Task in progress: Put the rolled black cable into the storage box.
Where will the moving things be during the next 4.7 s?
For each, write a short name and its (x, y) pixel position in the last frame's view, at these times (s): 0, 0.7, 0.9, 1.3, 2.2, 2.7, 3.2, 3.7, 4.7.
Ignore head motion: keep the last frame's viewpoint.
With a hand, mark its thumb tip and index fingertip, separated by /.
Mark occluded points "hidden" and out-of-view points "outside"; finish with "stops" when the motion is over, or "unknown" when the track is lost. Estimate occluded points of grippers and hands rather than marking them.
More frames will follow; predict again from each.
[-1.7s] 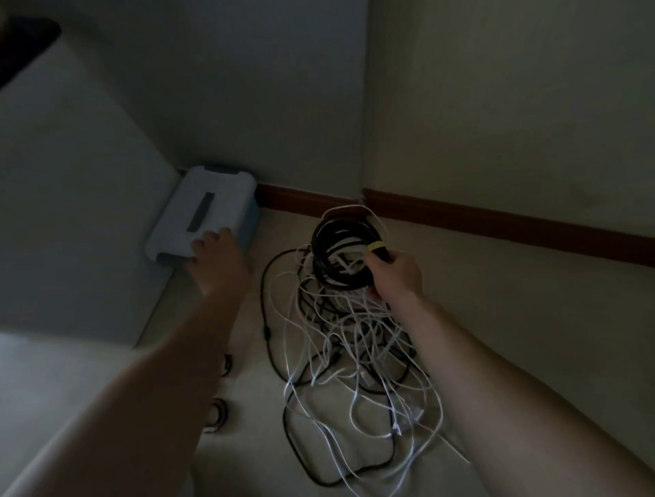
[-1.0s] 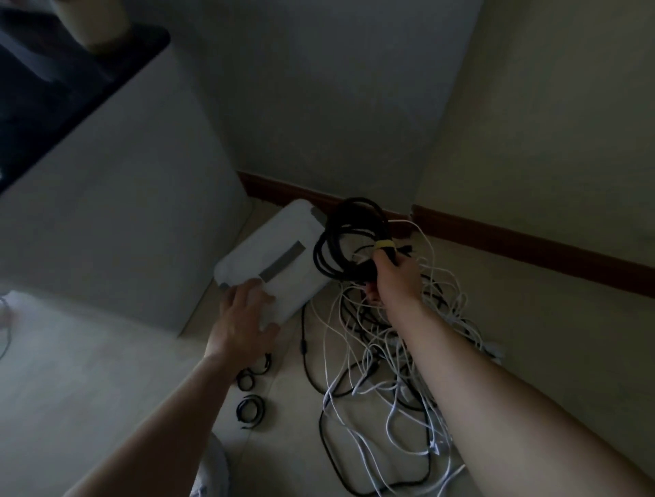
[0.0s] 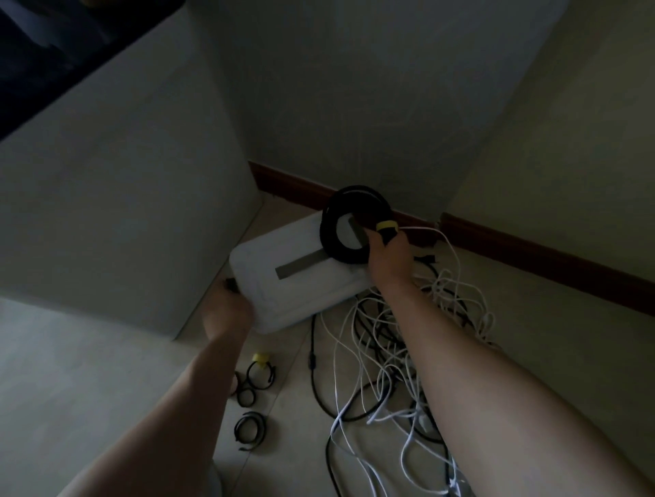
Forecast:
coiled black cable with yellow strap: (356, 224) (422, 272) (424, 266) (393, 263) (363, 251) (386, 232) (289, 263) (281, 294) (309, 293)
blue storage box: (305, 279) (286, 294) stops
white box lid with grey handle: (302, 265) (292, 284) (292, 284) (292, 284) (282, 275) (270, 270) (222, 243) (233, 246) (330, 264)
left hand: (231, 289)/(235, 288) (352, 325)/(354, 293) (348, 332)/(344, 295) (356, 326)/(349, 304) (297, 300)/(304, 273) (264, 267)/(265, 257) (199, 265)/(208, 248) (218, 269)/(224, 254) (252, 236)/(241, 248)
right hand: (375, 232)/(384, 236) (436, 293)/(426, 301) (436, 285)/(425, 295) (402, 285)/(393, 287) (378, 276)/(369, 278) (397, 261)/(386, 261) (315, 264)/(324, 264) (303, 301)/(306, 292) (429, 292)/(429, 270)

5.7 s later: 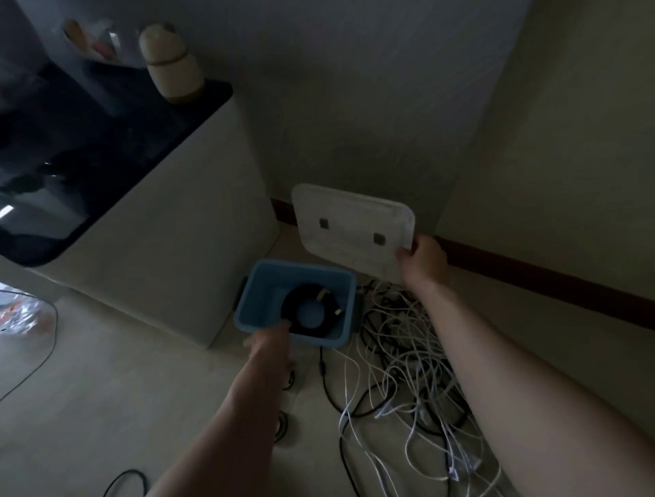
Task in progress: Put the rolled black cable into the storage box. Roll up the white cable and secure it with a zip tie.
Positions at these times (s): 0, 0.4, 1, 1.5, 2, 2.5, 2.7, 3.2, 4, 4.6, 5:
blue storage box: (297, 302) (306, 280) stops
white box lid with grey handle: (352, 232) (322, 222) (329, 232) stops
white cable with plug: hidden hidden (401, 375) (416, 393) (414, 381) (471, 340) (512, 406) (539, 401) outside outside outside
left hand: (287, 325)/(271, 338) (300, 305)/(297, 307) (363, 391)/(368, 396) (404, 418)/(406, 389) (400, 394)/(393, 378) (491, 332)/(466, 322) (535, 250)/(536, 325) (609, 218)/outside unknown
right hand: (400, 245)/(401, 241) (362, 236)/(362, 231) (467, 373)/(462, 382) (424, 407)/(418, 391) (428, 355)/(428, 383) (521, 265)/(542, 327) outside outside outside (641, 443)/outside outside/(654, 449)

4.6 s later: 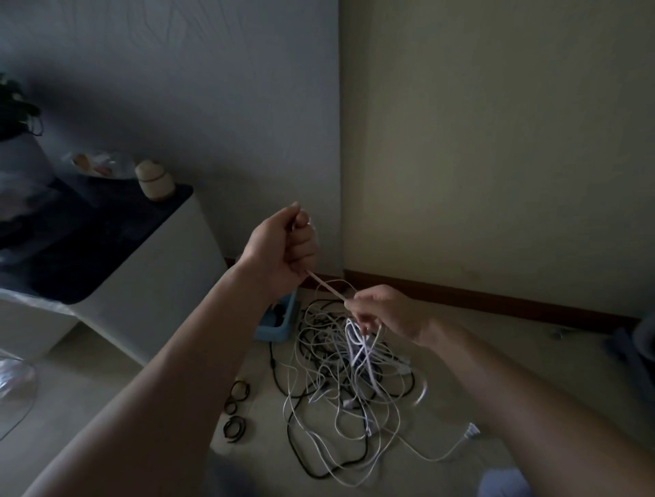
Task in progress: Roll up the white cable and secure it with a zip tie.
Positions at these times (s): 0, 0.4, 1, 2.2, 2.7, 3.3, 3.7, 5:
white cable with plug: (350, 318) (374, 326) (396, 314) (393, 308) (375, 300) (349, 307) (341, 323) (375, 305)
left hand: (302, 208)/(298, 224) (279, 201)/(280, 214) (259, 213)/(269, 227) (333, 274)/(341, 288) (341, 270)/(353, 283) (335, 252)/(355, 272) (295, 234)/(298, 235) (285, 224)/(285, 222)
right hand: (344, 306)/(361, 325) (402, 321)/(393, 332) (468, 320)/(466, 329) (376, 270)/(380, 280) (369, 265)/(353, 262) (340, 256)/(335, 258) (324, 295)/(311, 298) (372, 299)/(356, 304)

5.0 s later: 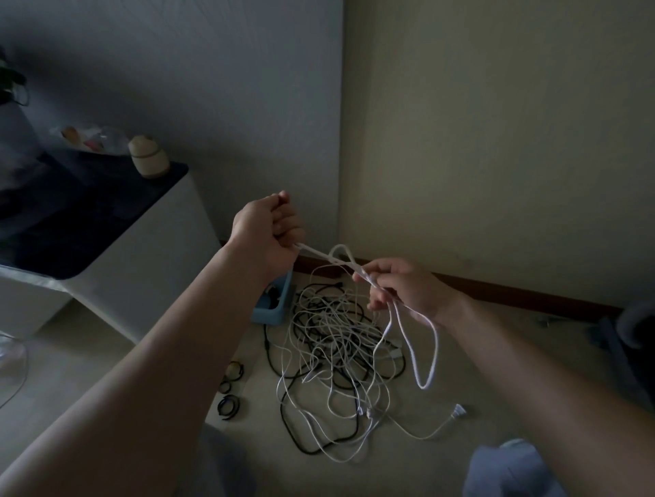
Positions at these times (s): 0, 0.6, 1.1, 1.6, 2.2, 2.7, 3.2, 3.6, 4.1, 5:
white cable with plug: (374, 285) (383, 276) (416, 293) (332, 284) (337, 283) (361, 312) (327, 284) (331, 285) (345, 288) (316, 254)
left hand: (285, 202)/(286, 199) (283, 226)/(289, 222) (284, 215)/(286, 212) (322, 206)/(327, 204) (339, 234)/(348, 245) (364, 301)/(368, 321) (292, 222)/(319, 223) (272, 206)/(281, 207) (342, 229)/(367, 253) (271, 195)/(294, 224)
right hand: (369, 280)/(354, 284) (386, 248)/(374, 262) (454, 263)/(451, 280) (328, 265)/(335, 303) (359, 298)/(353, 296) (368, 282)/(377, 295) (330, 303)/(318, 301) (345, 319)/(330, 326) (373, 292)/(375, 305) (337, 296)/(339, 320)

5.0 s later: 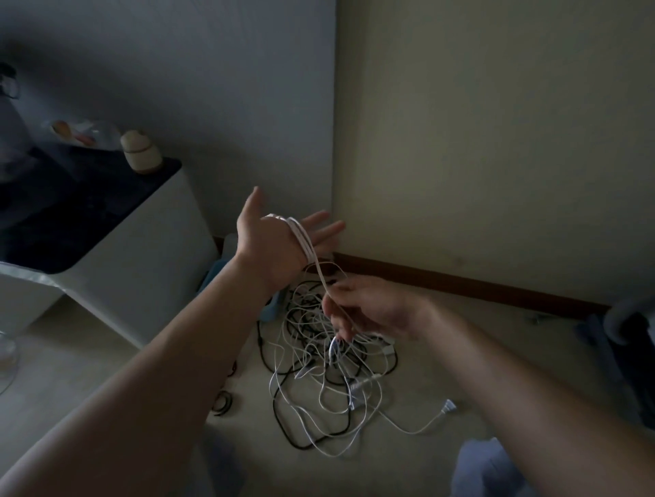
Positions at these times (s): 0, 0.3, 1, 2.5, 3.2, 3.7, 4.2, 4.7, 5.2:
white cable with plug: (306, 249) (290, 238) (321, 289) (329, 297) (297, 253) (327, 301) (295, 247) (318, 264) (347, 275)
left hand: (261, 190)/(286, 220) (245, 179)/(293, 211) (346, 252)/(366, 304) (352, 250)/(363, 312) (286, 198)/(318, 223) (353, 254)/(357, 312) (266, 199)/(287, 217) (321, 228)/(338, 254) (355, 238)/(350, 263)
right hand: (327, 291)/(328, 314) (344, 311)/(350, 323) (375, 268)/(381, 294) (374, 241)/(383, 266) (324, 293)/(362, 318) (358, 267)/(373, 278) (320, 290)/(321, 307) (349, 287)/(356, 279) (355, 241)/(341, 256)

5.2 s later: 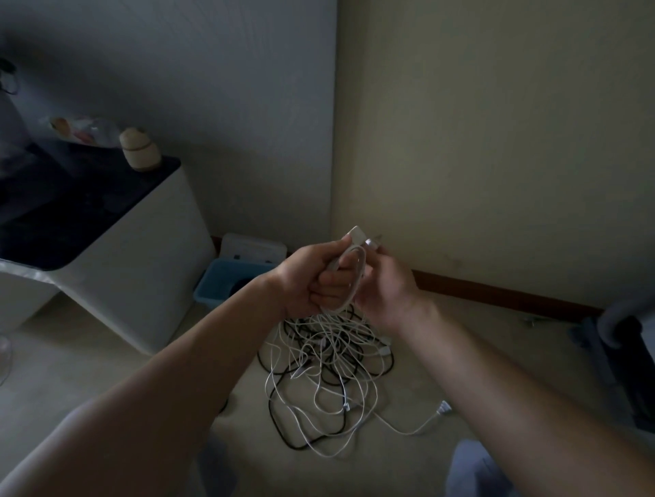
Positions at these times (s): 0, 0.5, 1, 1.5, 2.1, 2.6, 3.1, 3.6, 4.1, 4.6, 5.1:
white cable with plug: (345, 275) (349, 289) (344, 288) (241, 324) (250, 344) (258, 360) (271, 337) (301, 305) (340, 284) (349, 259) (350, 270)
black loop tie: hidden hidden hidden (221, 365) (221, 365) (221, 365) (215, 339) (241, 295) (309, 254) (314, 247) (315, 261)
small yellow strap: hidden hidden hidden hidden (221, 354) (221, 354) (212, 384) (206, 407) stops
left hand: (353, 238)/(348, 264) (361, 260)/(362, 287) (324, 265)/(339, 272) (214, 320)/(227, 315) (203, 373)/(204, 378) (213, 383)/(210, 384) (224, 342)/(222, 348) (238, 291)/(241, 293) (295, 264)/(298, 263) (299, 246)/(310, 251) (300, 258)/(307, 266)
right hand: (353, 242)/(339, 257) (354, 245)/(349, 260) (351, 251)/(350, 260) (224, 292)/(232, 304) (242, 319)/(246, 324) (249, 334)/(253, 341) (258, 309)/(263, 315) (283, 269)/(289, 280) (325, 239)/(329, 257) (331, 217)/(327, 229) (328, 224)/(318, 238)

